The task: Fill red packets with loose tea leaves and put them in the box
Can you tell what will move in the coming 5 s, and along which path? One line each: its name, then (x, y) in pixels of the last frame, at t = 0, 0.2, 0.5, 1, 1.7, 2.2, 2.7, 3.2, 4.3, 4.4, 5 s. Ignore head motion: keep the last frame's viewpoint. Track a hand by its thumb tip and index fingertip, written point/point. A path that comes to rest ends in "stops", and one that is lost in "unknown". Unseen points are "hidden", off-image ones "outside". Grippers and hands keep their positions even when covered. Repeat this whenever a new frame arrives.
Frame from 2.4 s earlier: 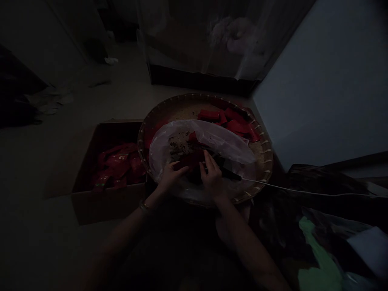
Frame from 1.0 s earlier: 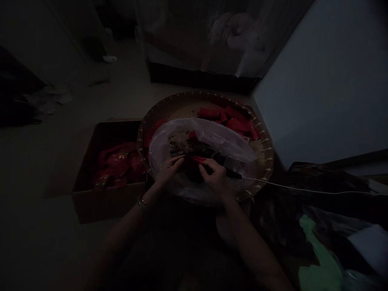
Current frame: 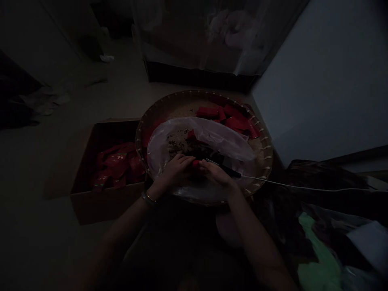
red foil tea packet: (195, 164) (188, 161) (182, 160) (181, 159) (182, 159) (185, 161) (188, 160) (189, 160) (188, 161) (188, 160) (185, 161)
left hand: (191, 170)/(196, 158) (187, 167)/(191, 155) (185, 163)/(187, 152) (185, 162)/(185, 150) (185, 162)/(186, 151) (188, 166)/(190, 153) (189, 167)/(191, 153) (189, 168)/(191, 154) (189, 167)/(190, 153) (189, 167)/(190, 153) (188, 166)/(187, 151)
right hand: (201, 159)/(192, 166) (207, 157)/(200, 158) (200, 183)/(191, 166) (194, 175)/(185, 167) (200, 168)/(198, 160) (204, 165)/(204, 155) (202, 164)/(196, 152) (200, 161)/(192, 153) (200, 155)/(197, 150) (197, 157)/(195, 151) (197, 161)/(198, 150)

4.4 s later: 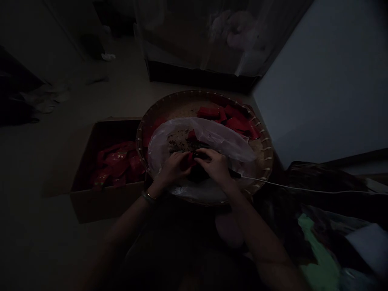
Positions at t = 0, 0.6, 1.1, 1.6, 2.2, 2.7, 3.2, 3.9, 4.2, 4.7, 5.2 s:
red foil tea packet: (189, 160) (186, 161) (186, 161) (187, 161) (192, 163) (196, 167) (197, 169) (194, 163) (196, 165) (203, 172) (203, 169)
black corded heat sealer: (234, 174) (234, 174) (234, 174) (234, 174) (234, 174) (234, 174) (234, 174) (219, 166) (224, 161) stops
left hand: (190, 167)/(191, 153) (189, 166)/(188, 151) (189, 167)/(189, 152) (189, 168)/(189, 153) (193, 170)/(192, 157) (193, 180)/(193, 174) (198, 175)/(197, 175) (196, 174)/(195, 167) (199, 178)/(199, 169) (201, 186)/(205, 181) (201, 184)/(202, 179)
right hand: (198, 157)/(196, 151) (198, 161)/(199, 150) (199, 159)/(197, 155) (195, 162)/(194, 162) (198, 158)/(197, 157) (200, 155)/(201, 158) (198, 158)/(198, 161) (214, 169)/(213, 159) (216, 166)/(216, 154) (212, 164)/(210, 158) (216, 165)/(215, 156)

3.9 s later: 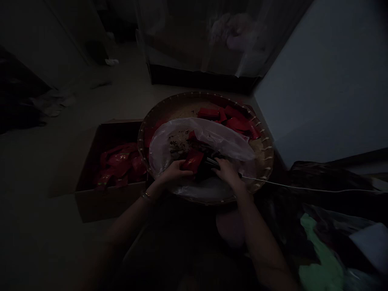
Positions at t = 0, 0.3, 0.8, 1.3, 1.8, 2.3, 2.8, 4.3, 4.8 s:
red foil tea packet: (193, 162) (196, 165) (202, 171) (203, 168) (202, 170) (203, 170) (191, 153) hidden hidden
left hand: (196, 173)/(195, 167) (198, 177)/(199, 168) (201, 185)/(205, 180) (200, 183)/(202, 178) (200, 184)/(202, 178) (200, 183)/(202, 177) (194, 166)/(192, 162) unknown
right hand: (214, 169)/(213, 159) (215, 165)/(215, 154) (211, 163)/(210, 157) (216, 164)/(215, 155) (212, 164)/(211, 158) (213, 164)/(211, 156) (215, 165)/(213, 155) (205, 141)/(202, 138) unknown

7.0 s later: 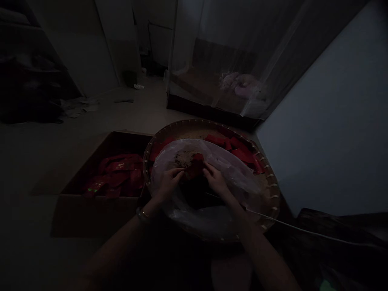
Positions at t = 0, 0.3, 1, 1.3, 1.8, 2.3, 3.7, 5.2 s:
red foil tea packet: (193, 169) (194, 170) (195, 174) (195, 175) (196, 180) (183, 173) (184, 174) (189, 177)
left hand: (183, 172)/(186, 169) (184, 172)/(186, 170) (185, 173)/(188, 170) (184, 171)/(187, 166) (191, 185)/(196, 173) (186, 177)/(187, 165) (188, 179)/(190, 167) (190, 184)/(192, 171)
right hand: (204, 169)/(202, 164) (203, 171)/(202, 164) (198, 176)/(196, 174) (199, 176)/(195, 173) (202, 176)/(196, 181) (201, 208)/(186, 192) (203, 183)/(202, 178) (209, 182)/(202, 169)

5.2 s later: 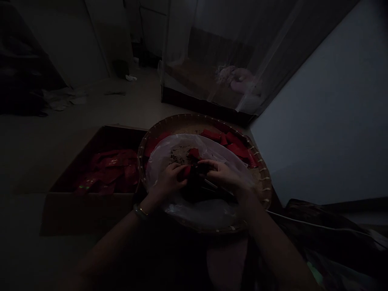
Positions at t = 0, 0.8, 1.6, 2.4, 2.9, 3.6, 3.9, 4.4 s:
red foil tea packet: (185, 172) (182, 171) (192, 176) (194, 176) (195, 178) (191, 188) (194, 180) (192, 180)
left hand: (186, 179)/(188, 166) (185, 177)/(187, 166) (190, 187)/(191, 173) (189, 192)/(191, 183) (192, 188)/(195, 178) (190, 181)/(191, 180) (192, 190)/(192, 186) (192, 189)/(191, 184)
right hand: (206, 176)/(198, 164) (202, 174)/(197, 165) (202, 174)/(200, 171) (205, 173)/(205, 174) (201, 177)/(202, 180) (195, 177)/(194, 178) (204, 170)/(200, 169) (211, 187)/(210, 174)

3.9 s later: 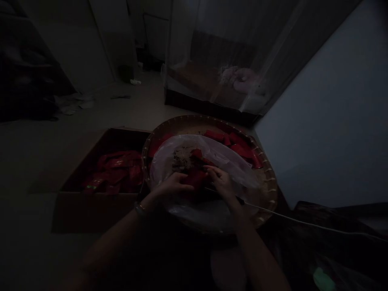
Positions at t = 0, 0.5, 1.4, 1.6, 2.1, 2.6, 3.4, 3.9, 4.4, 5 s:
red foil tea packet: (196, 179) (194, 179) (210, 193) (210, 192) (208, 192) (206, 188) (204, 191) (115, 161) stops
red foil tea packet: (199, 156) (199, 156) (199, 156) (199, 156) (199, 156) (199, 156) (199, 156) (199, 156) (197, 162) (194, 172)
black corded heat sealer: (221, 192) (221, 183) (224, 181) (224, 180) (223, 181) (224, 181) (220, 187) (217, 190) stops
left hand: (195, 190)/(195, 187) (195, 189)/(194, 185) (202, 203)/(203, 200) (199, 201)/(201, 198) (198, 201)/(200, 198) (196, 195)/(198, 192) (196, 197)/(199, 194) (171, 161)/(169, 155) (180, 164)/(179, 162) (188, 178)/(189, 173)
right hand: (207, 171)/(203, 169) (214, 187)/(213, 174) (215, 183)/(214, 175) (216, 183)/(215, 174) (213, 183)/(213, 175) (216, 185)/(216, 174) (210, 175)/(211, 183) (204, 169)/(202, 163) unknown

